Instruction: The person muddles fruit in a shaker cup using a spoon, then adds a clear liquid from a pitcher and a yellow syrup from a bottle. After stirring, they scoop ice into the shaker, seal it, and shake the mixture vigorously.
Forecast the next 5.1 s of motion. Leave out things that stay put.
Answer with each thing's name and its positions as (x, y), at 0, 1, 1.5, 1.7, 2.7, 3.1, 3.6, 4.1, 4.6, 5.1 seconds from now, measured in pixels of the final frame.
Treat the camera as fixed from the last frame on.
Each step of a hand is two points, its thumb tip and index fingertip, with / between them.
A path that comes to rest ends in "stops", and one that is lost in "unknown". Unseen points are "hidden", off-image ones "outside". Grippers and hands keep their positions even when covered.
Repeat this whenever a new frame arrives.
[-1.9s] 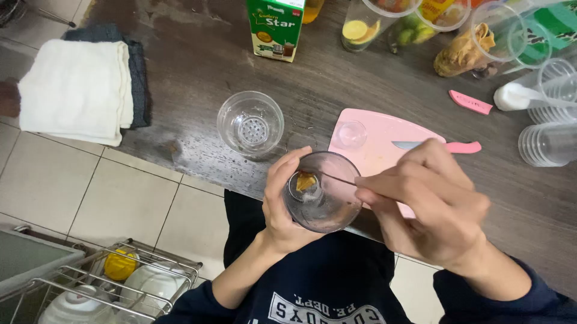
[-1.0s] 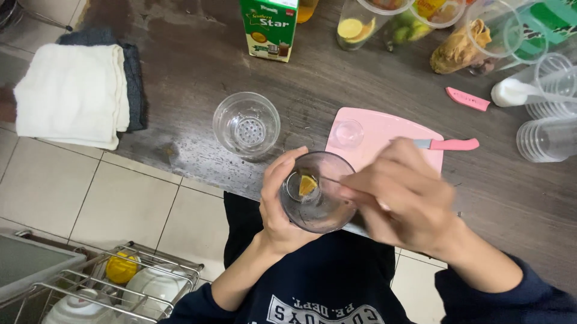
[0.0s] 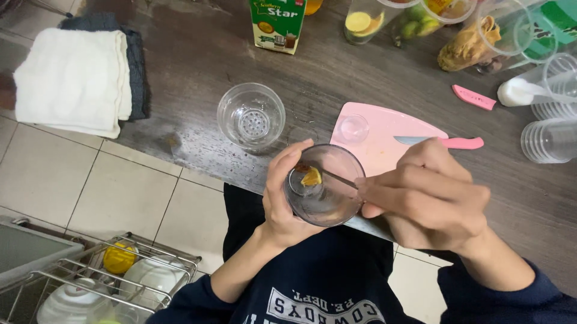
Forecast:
metal spoon: (343, 181) (337, 185) (328, 185) (331, 186) (345, 180) (336, 181) (333, 184) (334, 182) (326, 183) (322, 187)
right hand: (362, 197)/(362, 193) (358, 183)/(349, 190) (336, 190)/(338, 192) (348, 196)/(338, 193) (360, 193)/(366, 190) (344, 190)/(345, 190) (352, 199)/(344, 191) (350, 192)/(344, 189) (339, 193)/(335, 194) (344, 205)/(331, 209)

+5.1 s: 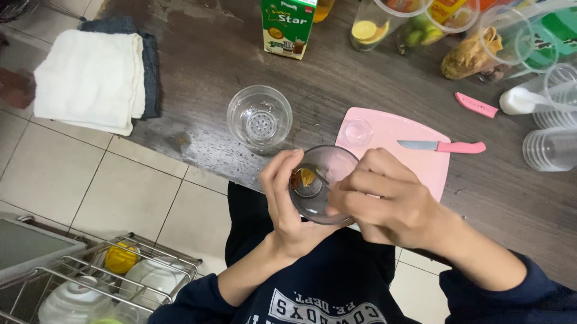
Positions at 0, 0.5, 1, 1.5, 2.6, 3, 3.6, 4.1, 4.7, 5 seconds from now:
translucent grey shaker cup: (325, 184) (326, 185) (340, 209) (341, 203) (334, 195) (333, 192) (335, 198) (337, 197) (343, 207) (339, 206)
metal spoon: (325, 184) (328, 191) (347, 204) (355, 201) (344, 199) (351, 194) (348, 192) (344, 208) (364, 200) (346, 205)
left hand: (354, 200)/(295, 156) (345, 198)/(293, 158) (372, 236)/(337, 179) (368, 223)/(328, 166) (358, 220)/(315, 159) (357, 223)/(311, 155) (362, 225)/(317, 163) (361, 238)/(321, 158) (368, 227)/(330, 171) (364, 228)/(327, 171)
right hand: (346, 201)/(334, 205) (339, 217)/(343, 213) (375, 224)/(379, 236) (373, 240)/(365, 220) (362, 214)/(355, 217) (362, 210)/(360, 208) (360, 214)/(354, 206) (376, 239)/(351, 221) (380, 212)/(376, 207) (362, 207)/(351, 211)

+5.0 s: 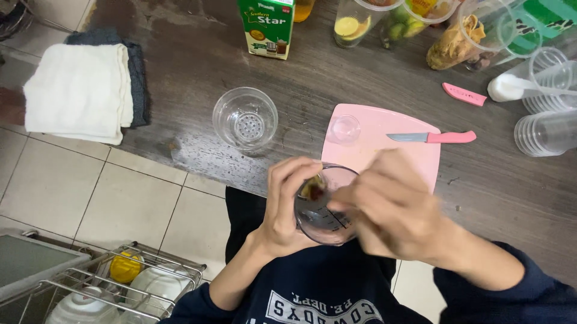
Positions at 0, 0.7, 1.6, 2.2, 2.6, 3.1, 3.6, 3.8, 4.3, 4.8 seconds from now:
translucent grey shaker cup: (328, 202) (327, 201) (324, 198) (326, 198) (328, 198) (328, 201) (324, 197) stops
metal spoon: (330, 200) (336, 196) (327, 208) (332, 198) (332, 202) (347, 193) (330, 191) (325, 191) (345, 192) (343, 191)
left hand: (355, 223)/(314, 168) (350, 222)/(309, 166) (347, 226)/(306, 161) (350, 223)/(307, 161) (349, 235)/(310, 161) (355, 224)/(311, 166) (350, 221)/(305, 160) stops
right hand: (345, 201)/(336, 206) (346, 200)/(345, 201) (340, 217)/(338, 216) (352, 212)/(344, 218) (353, 214)/(343, 229) (367, 203)/(363, 200) (344, 193)/(337, 200) (344, 193)/(331, 197) (359, 206)/(359, 198) (366, 206)/(353, 201)

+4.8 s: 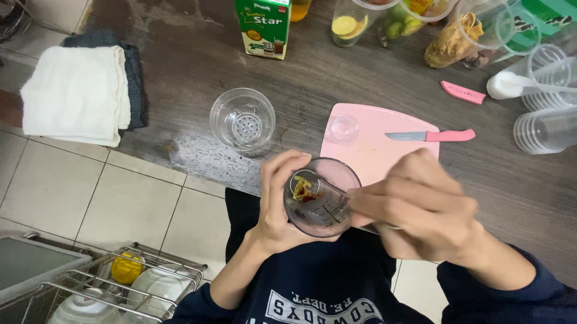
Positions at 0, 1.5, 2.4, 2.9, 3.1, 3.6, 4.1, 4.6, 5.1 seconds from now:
translucent grey shaker cup: (322, 197) (324, 199) (324, 200) (327, 203) (326, 202) (328, 203) stops
metal spoon: (340, 192) (336, 195) (334, 190) (330, 190) (336, 195) (347, 208) (346, 213) (345, 207) (347, 197)
left hand: (348, 221)/(301, 161) (352, 221)/(305, 163) (354, 222)/(306, 165) (355, 224)/(310, 167) stops
right hand: (363, 207)/(351, 202) (350, 206)/(351, 198) (347, 197)/(345, 200) (360, 205)/(341, 212) (367, 221)/(347, 210) (383, 218)/(355, 220) (387, 225)/(357, 227) (363, 224)/(354, 210) (372, 215)/(361, 211)

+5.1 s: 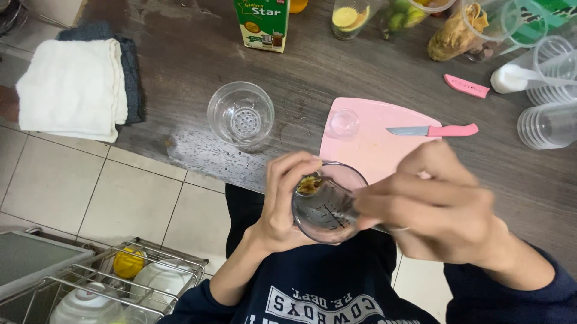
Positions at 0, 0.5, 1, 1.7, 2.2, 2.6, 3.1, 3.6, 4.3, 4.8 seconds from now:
translucent grey shaker cup: (328, 202) (327, 200) (322, 195) (323, 194) (324, 195) (323, 194) (329, 201) (329, 201) (323, 191) (324, 193)
metal spoon: (345, 193) (344, 185) (337, 180) (340, 189) (340, 189) (326, 197) (348, 207) (347, 211) (335, 196) (337, 195)
left hand: (355, 224)/(312, 163) (353, 221)/(312, 161) (349, 220)/(303, 159) (351, 220)/(302, 158) (351, 221)/(303, 158) (348, 222)/(303, 158) (358, 222)/(309, 166) (359, 225)/(309, 164) (345, 223)/(292, 160) (351, 221)/(296, 162)
right hand: (371, 211)/(360, 207) (368, 189)/(362, 192) (348, 188)/(346, 184) (368, 202)/(346, 200) (360, 192)/(352, 194) (345, 205)/(328, 213) (367, 225)/(359, 209) (361, 222)/(356, 211) (347, 228)/(345, 214) (356, 221)/(347, 212)

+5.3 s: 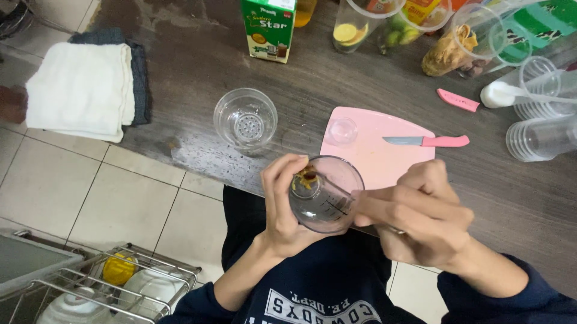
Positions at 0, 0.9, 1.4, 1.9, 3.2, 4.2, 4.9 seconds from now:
metal spoon: (342, 190) (337, 184) (332, 182) (330, 195) (328, 184) (342, 204) (333, 167)
left hand: (352, 219)/(299, 163) (350, 220)/(294, 161) (349, 215)/(292, 161) (346, 219)/(292, 158) (344, 217)/(293, 154) (348, 218)/(302, 161) (349, 209)/(301, 149)
right hand: (360, 211)/(354, 205) (346, 190)/(350, 186) (341, 186)/(345, 188) (350, 200)/(336, 197) (351, 195)/(334, 194) (355, 211)/(354, 201) (424, 172)/(446, 131)

